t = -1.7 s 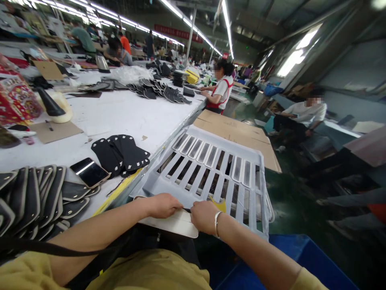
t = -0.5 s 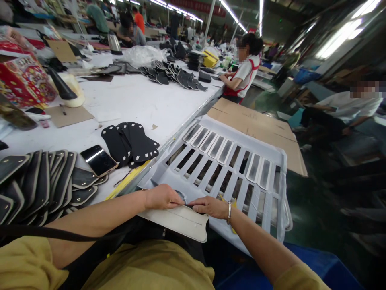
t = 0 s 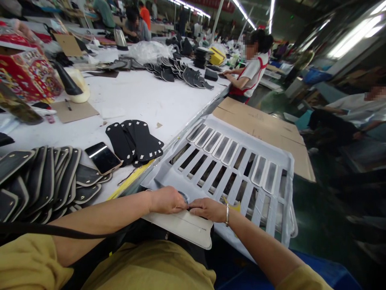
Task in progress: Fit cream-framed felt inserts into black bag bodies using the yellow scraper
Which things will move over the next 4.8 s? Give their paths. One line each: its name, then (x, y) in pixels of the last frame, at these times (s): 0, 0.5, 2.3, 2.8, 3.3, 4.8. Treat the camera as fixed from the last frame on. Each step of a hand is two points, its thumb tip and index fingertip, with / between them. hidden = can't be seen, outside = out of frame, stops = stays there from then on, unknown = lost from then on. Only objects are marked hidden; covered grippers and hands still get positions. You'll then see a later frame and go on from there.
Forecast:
black bag body with cream insert: (180, 226) (176, 223) hidden (169, 219) (170, 223) (175, 220)
left hand: (182, 210)/(184, 212) (171, 202)/(178, 208) unknown

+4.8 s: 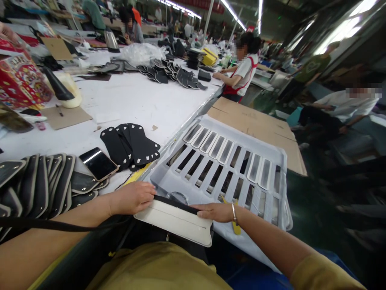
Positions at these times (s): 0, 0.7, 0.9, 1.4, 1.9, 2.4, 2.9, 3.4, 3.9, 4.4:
left hand: (151, 202)/(153, 203) (191, 242)/(189, 245) (190, 240)/(189, 244) (191, 242)/(190, 245) (191, 237)/(190, 241) (190, 239)/(189, 240) (184, 239)/(187, 237) (168, 238)/(166, 239) (169, 232)/(166, 234) (162, 235)/(167, 232)
right hand: (198, 213)/(189, 207) (208, 250)/(203, 249) (208, 250)/(203, 249) (207, 248)/(203, 249) (206, 245)/(201, 246) (204, 244)/(205, 236) (196, 270)/(191, 248) (196, 269)/(188, 247) (190, 260)/(182, 239) (183, 243)/(180, 240)

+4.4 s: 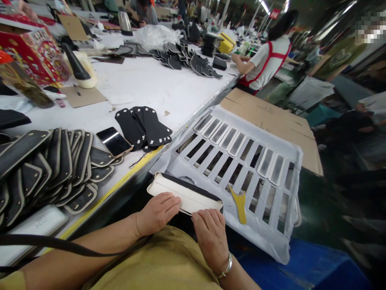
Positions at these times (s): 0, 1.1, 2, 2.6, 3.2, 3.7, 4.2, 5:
left hand: (176, 209)/(180, 208) (176, 202)/(177, 205) (180, 203)/(177, 204) (169, 210)/(179, 202) (156, 197)/(156, 199) (157, 194)/(156, 197) (150, 192)/(153, 185) (148, 190)/(148, 192)
right hand: (196, 219)/(192, 217) (194, 215)/(194, 221) (191, 212)/(194, 202) (192, 200)/(195, 200) (178, 218)/(175, 204) (174, 217)/(173, 202) (163, 214)/(165, 196) (155, 209)/(156, 192)

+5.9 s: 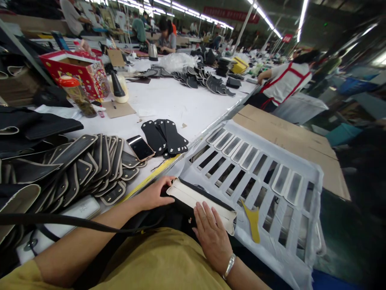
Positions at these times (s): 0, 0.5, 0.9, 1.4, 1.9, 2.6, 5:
black bag body with cream insert: (201, 205) (212, 211) (212, 210) (207, 206) (199, 204) (193, 200) (210, 211)
left hand: (172, 201)/(173, 189) (191, 218)/(207, 195) (202, 224)/(214, 196) (199, 220)/(212, 195) (182, 208)/(196, 187) (184, 209)/(194, 188) (198, 220)/(208, 197)
right hand: (195, 226)/(195, 208) (231, 236)/(230, 221) (218, 224)/(226, 213) (208, 228)/(214, 196) (199, 217)/(203, 189) (186, 211)/(195, 192) unknown

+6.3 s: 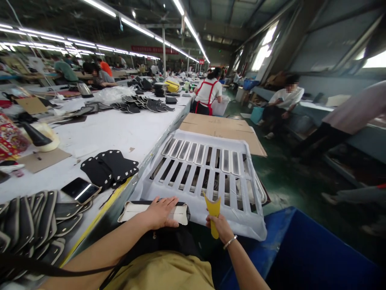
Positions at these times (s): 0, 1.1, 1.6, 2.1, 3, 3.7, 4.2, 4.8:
black bag body with cream insert: (154, 213) (167, 209) (151, 215) (153, 216) (153, 212) (150, 209) (150, 213) (151, 216)
yellow scraper: (213, 214) hidden (212, 226) (207, 222) (197, 213) (195, 214) (195, 212) (194, 210)
left hand: (178, 225)/(179, 200) (176, 218)/(189, 214) (175, 226)/(188, 210) (173, 237)/(183, 201) (172, 220)/(184, 203) (178, 202)/(190, 206) (184, 187)/(188, 211) (185, 194)/(178, 210)

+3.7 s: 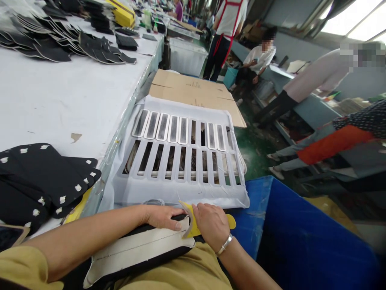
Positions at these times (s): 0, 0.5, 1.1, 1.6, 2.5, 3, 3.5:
yellow scraper: (200, 221) (200, 219) (198, 216) (197, 214) (200, 220) (196, 213) (199, 220)
left hand: (183, 228)/(194, 216) (181, 192)/(193, 222) (184, 200)/(177, 220) unknown
right hand: (194, 205)/(199, 215) (193, 207)/(195, 213) (188, 206)/(193, 210) (185, 206)/(192, 208) (190, 207)/(194, 212) (183, 206)/(189, 207) (188, 209)/(192, 212)

